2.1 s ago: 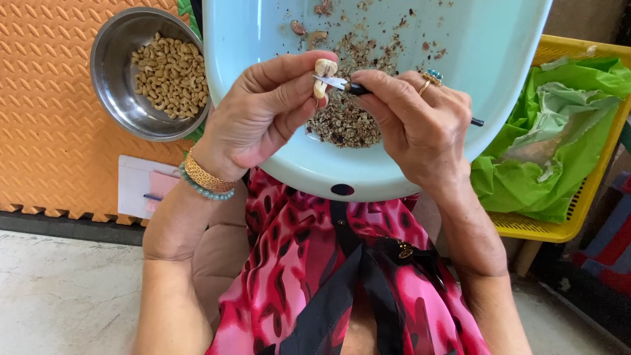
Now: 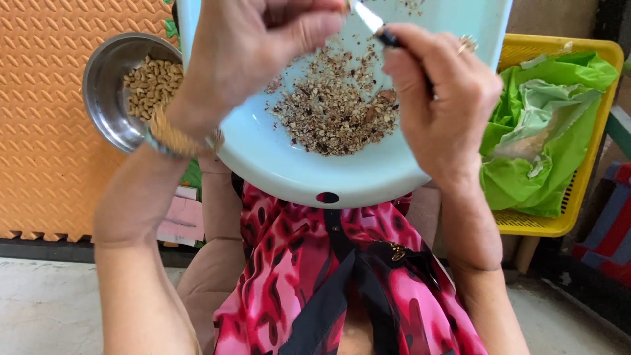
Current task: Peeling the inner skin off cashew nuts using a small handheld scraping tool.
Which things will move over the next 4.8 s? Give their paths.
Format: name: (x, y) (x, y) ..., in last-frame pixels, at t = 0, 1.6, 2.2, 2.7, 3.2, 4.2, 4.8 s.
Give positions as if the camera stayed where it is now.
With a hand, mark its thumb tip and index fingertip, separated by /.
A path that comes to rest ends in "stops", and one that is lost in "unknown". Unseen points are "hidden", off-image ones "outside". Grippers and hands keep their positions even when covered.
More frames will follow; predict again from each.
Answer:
black-handled scraping knife: (388, 37) (440, 66) (445, 38) (457, 39) (453, 38) (460, 44) (472, 51)
light blue plastic basin: (340, 84) (342, 50) (348, 33) (357, 24) (369, 17) (372, 24) (376, 39)
left hand: (341, 30)/(340, 2) (148, 79)/(157, 95) (203, 93)/(206, 99) (203, 81)/(208, 67) unknown
right hand: (391, 51)/(391, 31) (458, 10)/(452, 10) (444, 24)/(434, 23) (455, 30)/(445, 29) (451, 33)/(442, 32) (456, 36)/(444, 36) (472, 26)/(462, 27)

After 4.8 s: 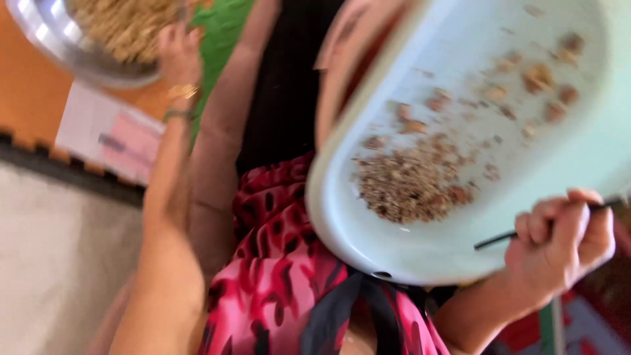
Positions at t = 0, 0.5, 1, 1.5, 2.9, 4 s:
black-handled scraping knife: (562, 219) (548, 203) (547, 202) (555, 194) (546, 193) (474, 193)
light blue plastic basin: (478, 138) (472, 126) (473, 125) (467, 117) (550, 186) (550, 186)
cashew nut: hidden hidden hidden (181, 16) (487, 179) (463, 173)
right hand: (573, 196)/(568, 196) (568, 184)/(563, 179) (565, 183)/(556, 177) (566, 175)/(555, 172) (507, 202)/(511, 177) (466, 194)/(474, 178)

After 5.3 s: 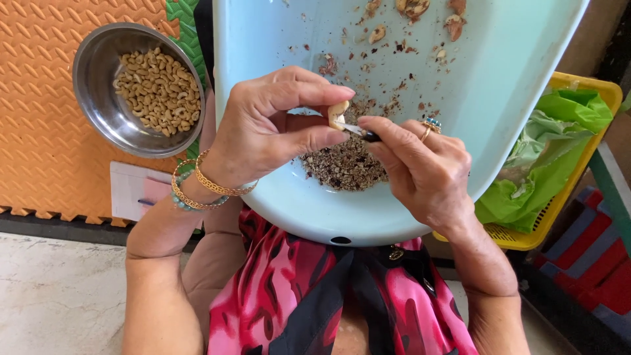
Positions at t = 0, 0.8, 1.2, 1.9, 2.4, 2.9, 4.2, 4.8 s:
black-handled scraping knife: (375, 137) (373, 132) (378, 138) (375, 135) (383, 138) (385, 141) (380, 148) (369, 148)
cashew nut: (337, 115) (341, 119) (340, 119) (343, 125) (341, 122) (340, 128) (341, 140) (336, 138)
left hand: (344, 139)/(348, 96) (345, 143)/(350, 101) (343, 144)/(351, 99) (343, 146)/(352, 106) (341, 145)/(348, 102) (333, 142)/(349, 113) (331, 151)/(351, 120) (324, 147)/(344, 123)
right hand: (373, 140)/(368, 121) (372, 131)/(374, 111) (377, 141)/(374, 119) (375, 137)/(376, 115) (383, 142)/(381, 120) (383, 146)/(382, 125) (379, 154)/(376, 131) (370, 150)/(369, 131)

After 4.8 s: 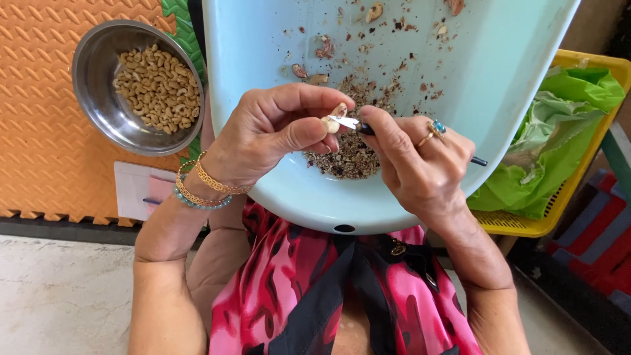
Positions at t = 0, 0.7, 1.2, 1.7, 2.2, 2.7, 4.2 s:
black-handled scraping knife: (368, 128) (371, 129) (383, 137) (376, 136) (393, 135) (372, 152) (383, 153)
cashew nut: (333, 119) (332, 101) (351, 124) (343, 128) (333, 136) (329, 146) (165, 150)
left hand: (321, 128)/(342, 104) (314, 111)/(346, 82) (340, 137)/(357, 102) (329, 140)/(349, 113) (335, 151)/(339, 118) (337, 164)/(330, 131) (187, 158)/(190, 147)
right hand: (370, 130)/(368, 110) (370, 134)/(367, 114) (381, 141)/(377, 122) (379, 135)/(380, 120) (389, 141)/(389, 122) (372, 155)/(369, 140) (380, 158)/(379, 137)

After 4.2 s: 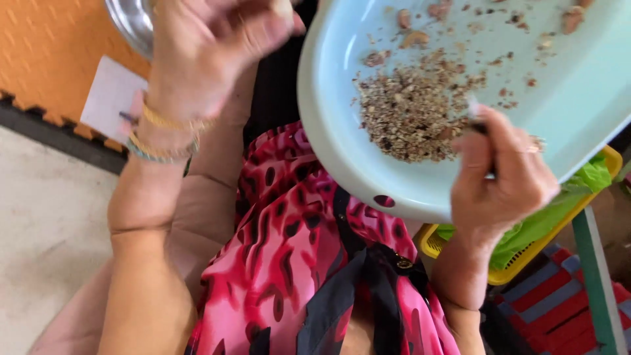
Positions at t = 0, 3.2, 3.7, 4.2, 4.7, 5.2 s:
black-handled scraping knife: (480, 128) (598, 167) (599, 167) (571, 147) (505, 146) (503, 149)
right hand: (480, 131)/(479, 112) (601, 171)/(598, 152) (601, 171)/(599, 152) (566, 154)/(575, 134) (500, 151)/(507, 134) (498, 152)/(504, 137)

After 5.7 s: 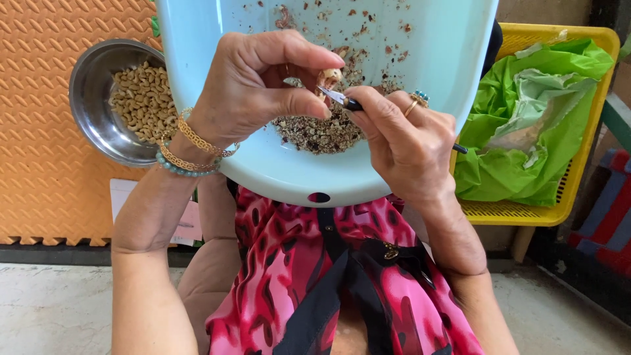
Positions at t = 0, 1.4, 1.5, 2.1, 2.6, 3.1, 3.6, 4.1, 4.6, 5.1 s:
black-handled scraping knife: (355, 105) (341, 110) (339, 109) (343, 96) (338, 113) (332, 103) (332, 95) (341, 103) (334, 100) (331, 93)
cashew nut with reddish skin: (328, 82) (310, 84) (309, 84) (309, 88) (308, 90) (306, 85) (306, 84) (301, 80) (298, 81) (297, 73)
left hand: (327, 114)/(335, 63) (317, 116)/(313, 65) (315, 117)/(311, 68) (310, 121)/(311, 69) (315, 122)/(310, 72) (314, 117)/(308, 71) (310, 111)/(306, 65) (307, 114)/(301, 61) (301, 108)/(298, 63) (284, 78)/(300, 67)
right hand: (356, 111)/(354, 92) (338, 115)/(336, 97) (337, 114)/(337, 96) (349, 104)/(340, 84) (337, 120)/(334, 98) (337, 109)/(333, 86) (341, 90)/(338, 75) (343, 107)/(339, 90) (335, 101)/(334, 85) (332, 96)/(335, 76)

